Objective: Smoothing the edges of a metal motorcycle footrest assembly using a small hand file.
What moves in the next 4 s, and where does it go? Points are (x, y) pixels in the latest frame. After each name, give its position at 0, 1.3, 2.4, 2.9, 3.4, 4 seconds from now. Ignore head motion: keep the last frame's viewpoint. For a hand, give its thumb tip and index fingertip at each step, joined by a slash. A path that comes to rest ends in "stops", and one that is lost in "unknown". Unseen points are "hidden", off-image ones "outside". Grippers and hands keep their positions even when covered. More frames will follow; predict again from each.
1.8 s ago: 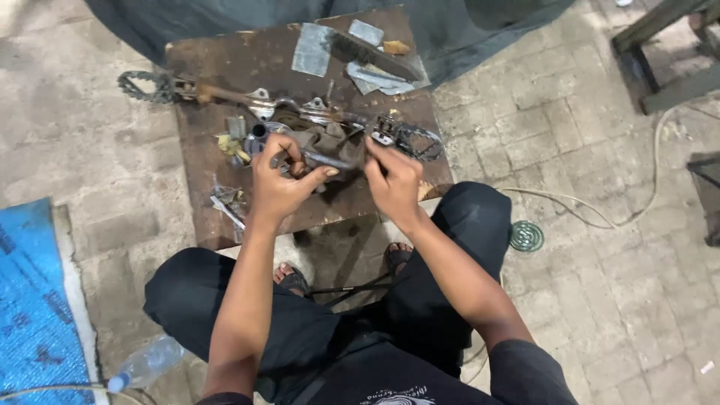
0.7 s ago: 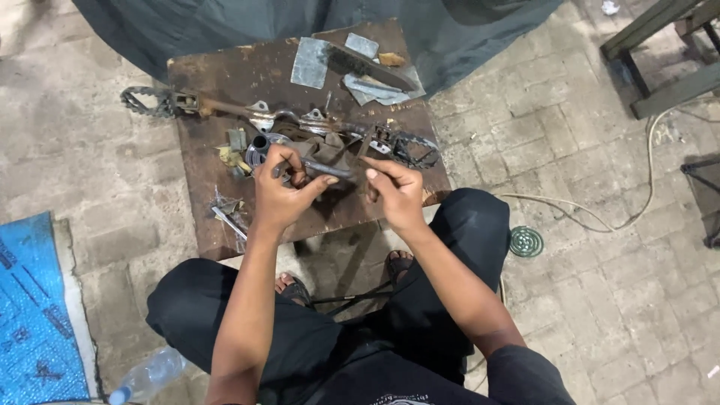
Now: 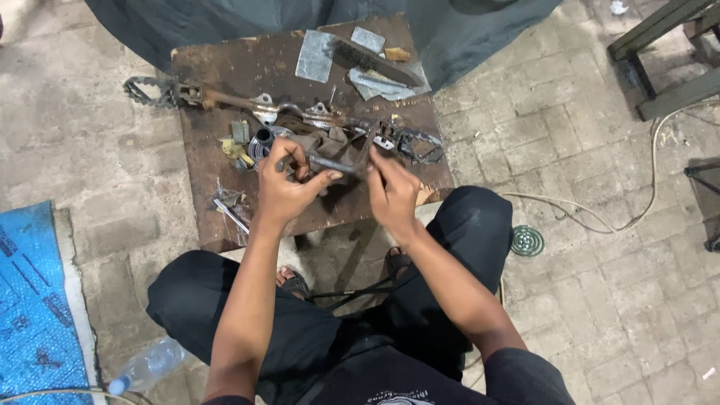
right hand: (373, 165)/(368, 149) (380, 153)/(380, 153) (370, 162)/(369, 171) (361, 169)/(363, 183) (368, 168)/(377, 174) (363, 165)/(365, 159)

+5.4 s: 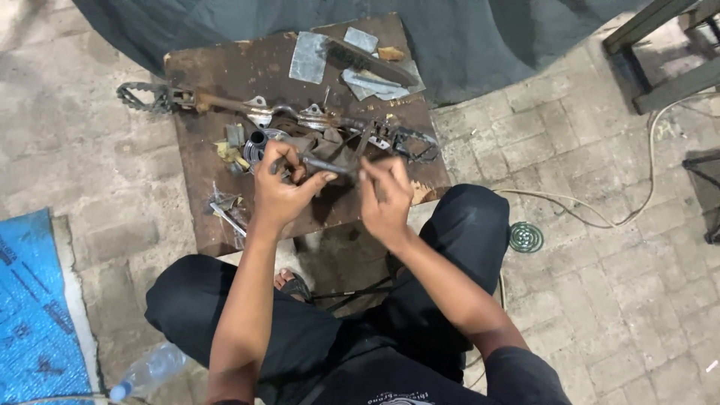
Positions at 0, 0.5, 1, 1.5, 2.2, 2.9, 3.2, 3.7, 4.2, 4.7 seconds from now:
dirty brown rag: (326, 147) (326, 147) (326, 147) (326, 147) (328, 148) (336, 148) (333, 149) (345, 172) (351, 182) (347, 180)
right hand: (362, 170)/(358, 159) (365, 159)/(361, 148) (361, 173)/(355, 166) (329, 175)/(341, 167) (345, 181)/(352, 183) (381, 144)/(380, 140) (371, 140)/(370, 134) (362, 163)/(361, 150) (352, 217)/(349, 184) (357, 188)/(355, 153)

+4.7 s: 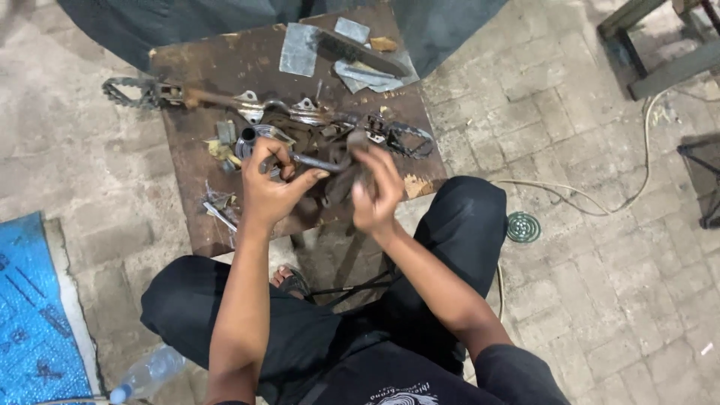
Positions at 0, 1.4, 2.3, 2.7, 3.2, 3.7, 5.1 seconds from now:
right hand: (353, 185)/(351, 150) (371, 157)/(375, 151) (367, 153)/(365, 156) (385, 136)/(383, 138) (364, 158)/(359, 153) (361, 162)/(358, 148) (355, 169)/(354, 149)

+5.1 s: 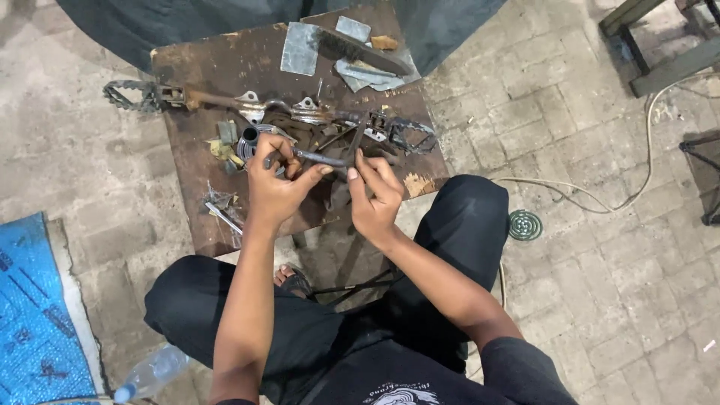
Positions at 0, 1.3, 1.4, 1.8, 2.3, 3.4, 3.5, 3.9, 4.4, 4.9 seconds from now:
right hand: (356, 168)/(354, 148) (355, 166)/(352, 149) (360, 155)/(356, 139) (360, 164)/(352, 149) (366, 158)/(356, 146) (363, 159)/(359, 143) (360, 166)/(358, 150) (360, 164)/(359, 148) (365, 153)/(362, 136) (365, 160)/(361, 142)

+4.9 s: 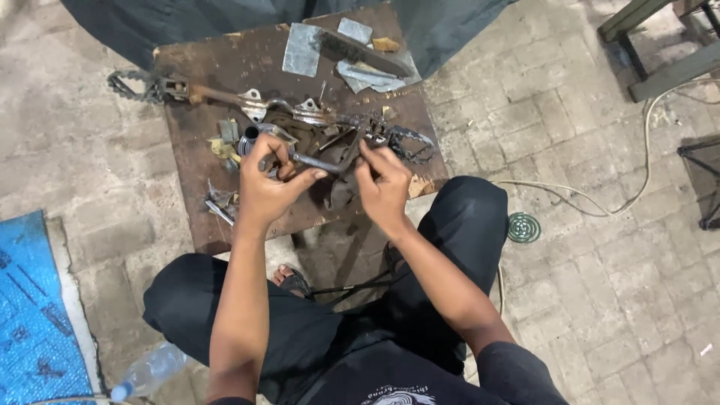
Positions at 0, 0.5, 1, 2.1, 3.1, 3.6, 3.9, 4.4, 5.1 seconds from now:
right hand: (362, 160)/(358, 142) (364, 146)/(362, 128) (361, 157)/(358, 138) (362, 160)/(350, 148) (362, 163)/(356, 150) (359, 166)/(355, 152) (355, 168)/(352, 154) (358, 160)/(355, 147) (359, 164)/(355, 149)

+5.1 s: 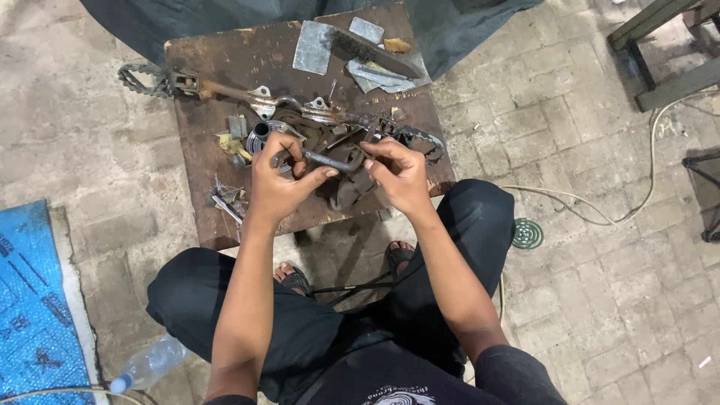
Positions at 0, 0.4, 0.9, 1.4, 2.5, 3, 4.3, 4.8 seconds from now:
right hand: (366, 161)/(363, 146) (366, 162)/(364, 147) (364, 167)/(363, 152) (364, 168)/(362, 153) (365, 164)/(357, 156) (362, 165)/(353, 156) (366, 160)/(359, 150) (359, 176)/(354, 165)

